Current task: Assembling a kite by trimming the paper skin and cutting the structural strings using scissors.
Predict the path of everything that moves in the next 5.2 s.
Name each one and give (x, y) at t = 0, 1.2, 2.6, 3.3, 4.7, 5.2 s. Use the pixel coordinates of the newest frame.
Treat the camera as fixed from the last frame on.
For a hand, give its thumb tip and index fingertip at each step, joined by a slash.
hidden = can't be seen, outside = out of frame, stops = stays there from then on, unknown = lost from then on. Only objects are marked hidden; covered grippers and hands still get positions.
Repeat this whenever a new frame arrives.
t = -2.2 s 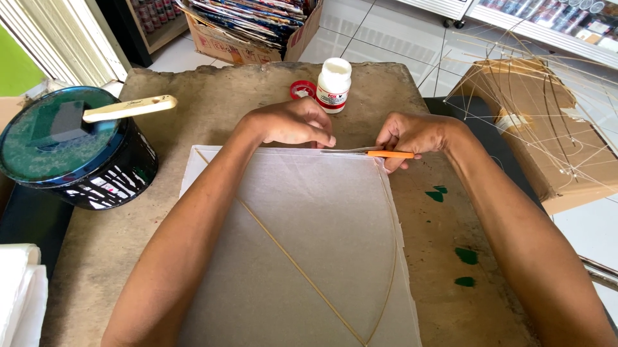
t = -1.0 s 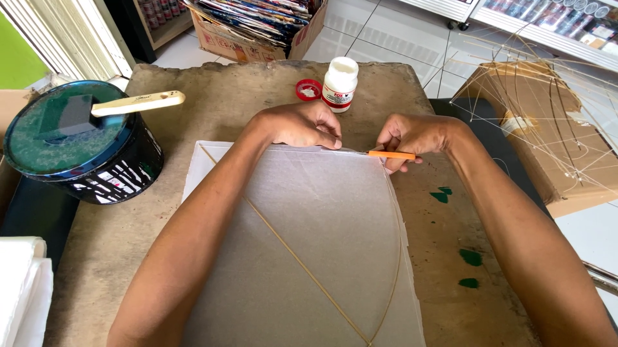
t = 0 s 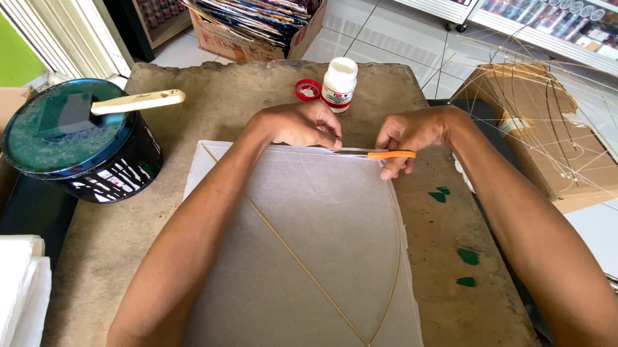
orange-handled scissors: (372, 154) (359, 152) (353, 150) (350, 152) (338, 150) (347, 160)
left hand: (339, 145)/(341, 150) (344, 146)/(342, 151) (343, 143)/(343, 146) (343, 144)/(342, 146) (344, 142)/(343, 146) (320, 145)/(320, 140)
right hand: (384, 186)/(381, 174) (367, 180)/(365, 170) (363, 177)/(361, 168) (359, 176)/(361, 167) (348, 174)/(357, 163) (356, 192)/(350, 177)

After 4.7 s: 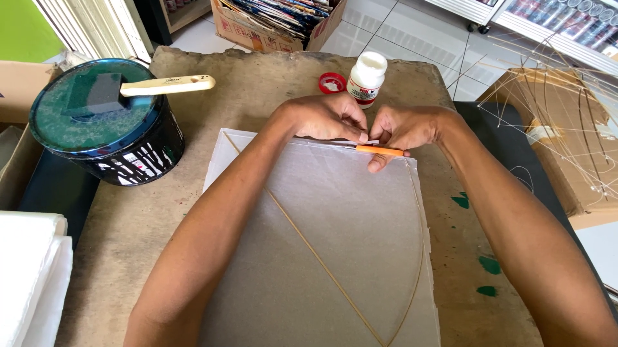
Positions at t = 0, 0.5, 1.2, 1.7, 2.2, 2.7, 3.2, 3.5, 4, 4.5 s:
orange-handled scissors: (362, 147) (371, 158) (377, 162) (380, 165) (378, 166) (374, 164) (375, 165) (374, 163) (371, 161) (372, 158)
white paper kite with bamboo frame: (312, 241) (313, 249) (330, 253) (326, 255) stops
left hand: (369, 140)/(367, 144) (347, 141)/(345, 136) (306, 171)/(317, 158) (319, 157)/(317, 156) (318, 160)/(328, 156) (343, 159)/(352, 158) (352, 159)/(350, 163) (355, 156)/(354, 159) (358, 156)/(356, 161) (356, 151)/(356, 156)
right hand: (371, 173)/(380, 162) (379, 191)/(373, 176) (386, 191)/(372, 174) (387, 196)/(372, 176) (383, 195)/(371, 176) (382, 195)/(372, 177) (382, 198)/(372, 179) (381, 195)/(377, 178) (379, 189)/(379, 175) (380, 183)/(386, 171)

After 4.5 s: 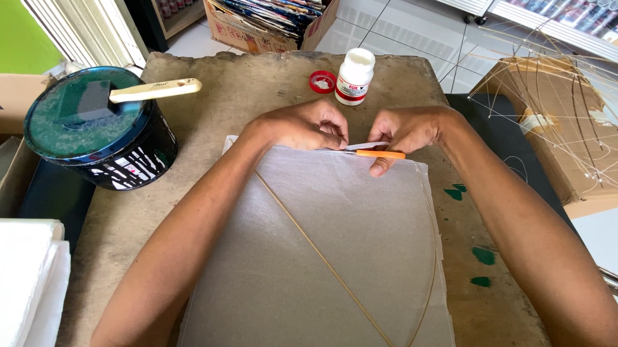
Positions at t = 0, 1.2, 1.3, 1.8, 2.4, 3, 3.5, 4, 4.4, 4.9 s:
orange-handled scissors: (361, 152) (361, 151) (360, 152) (359, 152) (359, 152) (349, 153) (344, 152) (351, 154) stops
left hand: (345, 146)/(345, 151) (346, 145)/(346, 150) (346, 145)/(347, 151) (345, 144)/(346, 149) (345, 145)/(346, 148) (347, 145)/(346, 148) (345, 145)/(345, 149) (321, 147)/(330, 137) (301, 153)/(317, 137) (289, 153)/(299, 142)
right hand: (370, 176)/(376, 165) (373, 178)/(373, 163) (373, 179)/(372, 164) (370, 176)/(368, 163) (367, 179)/(365, 168) (360, 176)/(358, 165) (353, 177)/(358, 166) (356, 184)/(368, 171) (358, 187)/(372, 172) (361, 188)/(358, 160)

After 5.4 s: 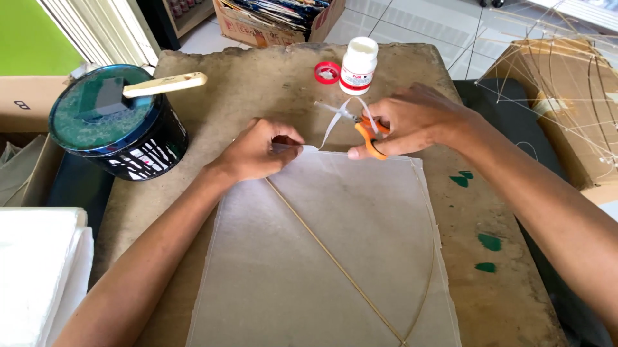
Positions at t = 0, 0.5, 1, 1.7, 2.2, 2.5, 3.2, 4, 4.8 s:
orange-handled scissors: (359, 123) (370, 115) (355, 117) (349, 146) (383, 112) (345, 150) (328, 143) (318, 149) (313, 149)
white paper kite with bamboo frame: (322, 247) (319, 246) (320, 245) (315, 234) (311, 236) (314, 236) stops
left hand: (297, 151)/(305, 145) (293, 153)/(293, 151) (311, 158)/(310, 146) (297, 142)/(297, 140) (287, 145)/(290, 152) (288, 144)/(292, 150) (297, 144)/(295, 143) stops
right hand: (354, 161)/(385, 142) (374, 150)/(376, 117) (370, 142)/(358, 116) (373, 164)/(356, 138) (394, 138)/(387, 114) (376, 163)/(353, 153) (346, 168)/(335, 144) (338, 172)/(320, 145) (332, 178)/(315, 146)

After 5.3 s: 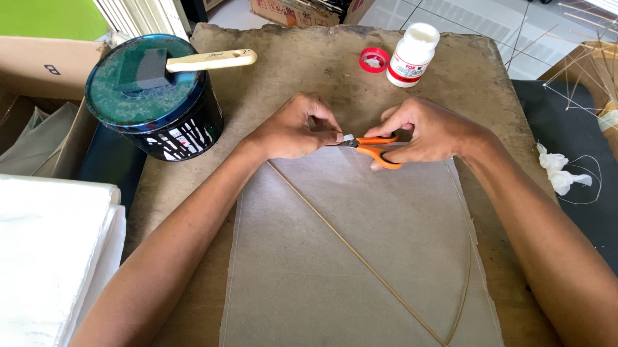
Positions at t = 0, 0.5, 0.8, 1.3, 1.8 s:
left hand: (341, 139)/(343, 137) (340, 143)/(344, 140) (340, 143)/(344, 140) (320, 139)/(325, 127) (303, 141)/(317, 133)

